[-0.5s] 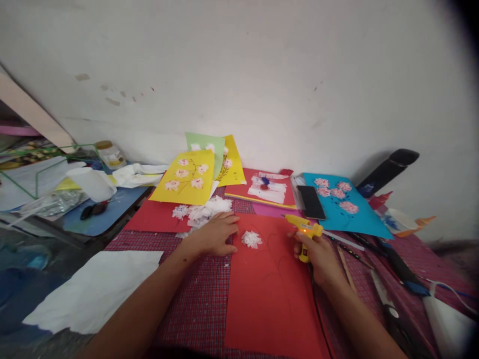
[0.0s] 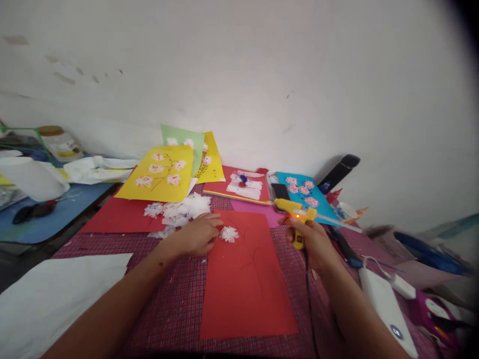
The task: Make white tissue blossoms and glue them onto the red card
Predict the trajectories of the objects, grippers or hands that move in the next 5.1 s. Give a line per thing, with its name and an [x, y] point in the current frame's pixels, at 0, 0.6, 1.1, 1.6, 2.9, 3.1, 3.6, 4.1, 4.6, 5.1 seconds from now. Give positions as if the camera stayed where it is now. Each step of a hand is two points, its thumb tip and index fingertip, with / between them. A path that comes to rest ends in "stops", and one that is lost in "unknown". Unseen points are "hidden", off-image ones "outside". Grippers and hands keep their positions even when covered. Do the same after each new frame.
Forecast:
yellow hot glue gun: [296, 212] [279, 233] [274, 233] [272, 235] [273, 234] [272, 234] [271, 234] [268, 232] [269, 229] [276, 232]
left hand: [214, 241]/[211, 246] [211, 248]/[221, 224] stops
right hand: [289, 220]/[284, 221] [278, 244]/[281, 249] [274, 244]/[269, 242] [272, 245]/[269, 247] [274, 245]/[265, 239] [274, 244]/[265, 239] [272, 243]/[263, 238] [269, 241]/[261, 237] [269, 237]/[264, 236] [275, 240]/[266, 238]

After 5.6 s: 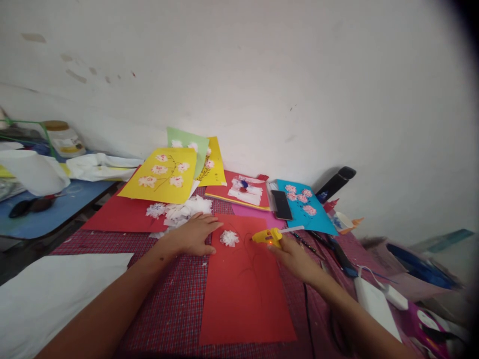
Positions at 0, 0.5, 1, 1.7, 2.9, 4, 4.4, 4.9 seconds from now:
yellow hot glue gun: [269, 236] [276, 236] [277, 235] [278, 239] stops
right hand: [270, 244]/[263, 242] [275, 244]/[267, 242] [277, 244]/[273, 246] [279, 247]/[272, 247] [280, 247]/[274, 248] [277, 248]/[271, 250] [279, 244]/[271, 239] [280, 248]/[274, 248]

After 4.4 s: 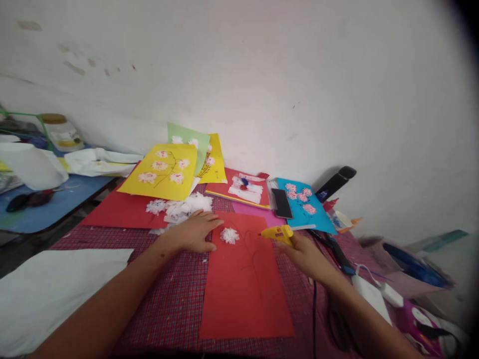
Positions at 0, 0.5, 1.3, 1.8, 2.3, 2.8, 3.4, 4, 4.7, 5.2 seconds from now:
yellow hot glue gun: [279, 233] [279, 237] [276, 235] [269, 236] [293, 238] [286, 242] [289, 239] [289, 236] [292, 241] [292, 241]
left hand: [212, 248]/[223, 225] [213, 248]/[223, 224] [212, 248]/[223, 225] [212, 248]/[224, 225] [212, 248]/[224, 225] [212, 248]/[223, 224] [212, 248]/[223, 225] [212, 248]/[223, 225] [208, 211]/[215, 205] [195, 215]/[198, 212]
right hand: [279, 242]/[272, 237] [280, 246]/[274, 245] [276, 245]/[270, 244] [272, 246]/[264, 244] [289, 237]/[286, 239] [285, 243]/[284, 250] [284, 247]/[288, 254] [283, 235]/[281, 246] [260, 257]/[259, 262] [229, 270]/[231, 276]

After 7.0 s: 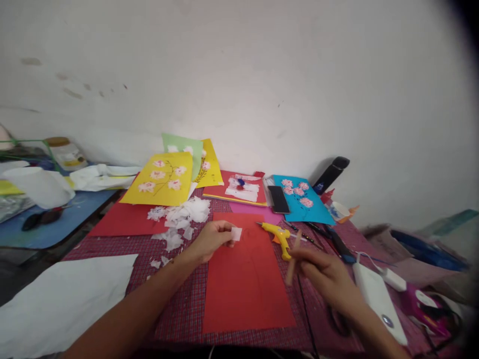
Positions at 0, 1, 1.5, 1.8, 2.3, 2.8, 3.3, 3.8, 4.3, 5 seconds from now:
thin wooden stick: hidden [257, 229] [265, 212] [261, 207] [259, 206] [258, 210] [256, 212] [259, 214] stops
small white tissue piece: [236, 234] [237, 233] [245, 227] [250, 221] hidden hidden hidden hidden hidden hidden
left hand: [236, 236]/[237, 234] [239, 238]/[239, 233] [246, 225]/[243, 230] [249, 224]/[250, 224] [249, 225]/[251, 230] [250, 229]/[253, 231] [250, 229]/[253, 230] [246, 228]/[251, 230] [250, 228]/[251, 231] [250, 228]/[250, 232]

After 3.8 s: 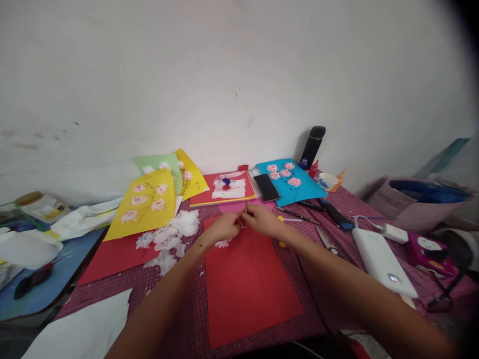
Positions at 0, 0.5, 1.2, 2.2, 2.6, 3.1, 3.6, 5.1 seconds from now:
thin wooden stick: [245, 210] [247, 211] [247, 210] [247, 210] [249, 209] [252, 207] [255, 204] [251, 210]
right hand: [245, 215]/[242, 221] [246, 214]/[244, 221] [245, 217]/[245, 222] [243, 216]/[246, 220] [244, 214]/[247, 219] [247, 210]/[250, 216] [249, 209]/[251, 214] [247, 214]/[248, 219]

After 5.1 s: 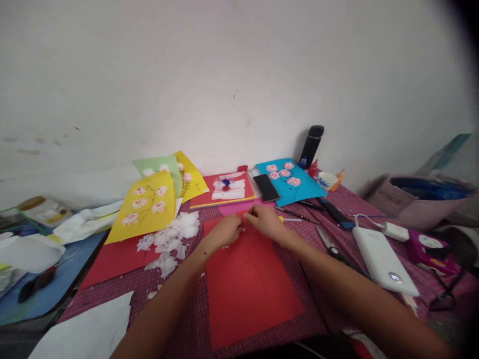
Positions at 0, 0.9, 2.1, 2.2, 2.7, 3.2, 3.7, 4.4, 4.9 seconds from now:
thin wooden stick: [251, 210] [256, 206] [267, 266] [270, 272] [276, 290] [275, 292] [273, 287] [264, 280] [214, 253]
small white tissue piece: hidden hidden hidden hidden hidden hidden [177, 251] [177, 253] [191, 271]
left hand: [240, 229]/[241, 233] [240, 226]/[243, 229] [169, 233]/[169, 238] [164, 241]/[166, 243] [163, 297]/[175, 291] [182, 260]/[179, 262] [172, 254]/[173, 263] [172, 256]/[169, 264] [186, 273]/[185, 278]
right hand: [247, 215]/[248, 220] [251, 206]/[252, 213] [262, 268]/[258, 271] [264, 278]/[259, 279] [267, 299]/[262, 294] [263, 301]/[258, 297] [263, 294]/[255, 289] [256, 287]/[247, 281] [205, 265]/[199, 258]

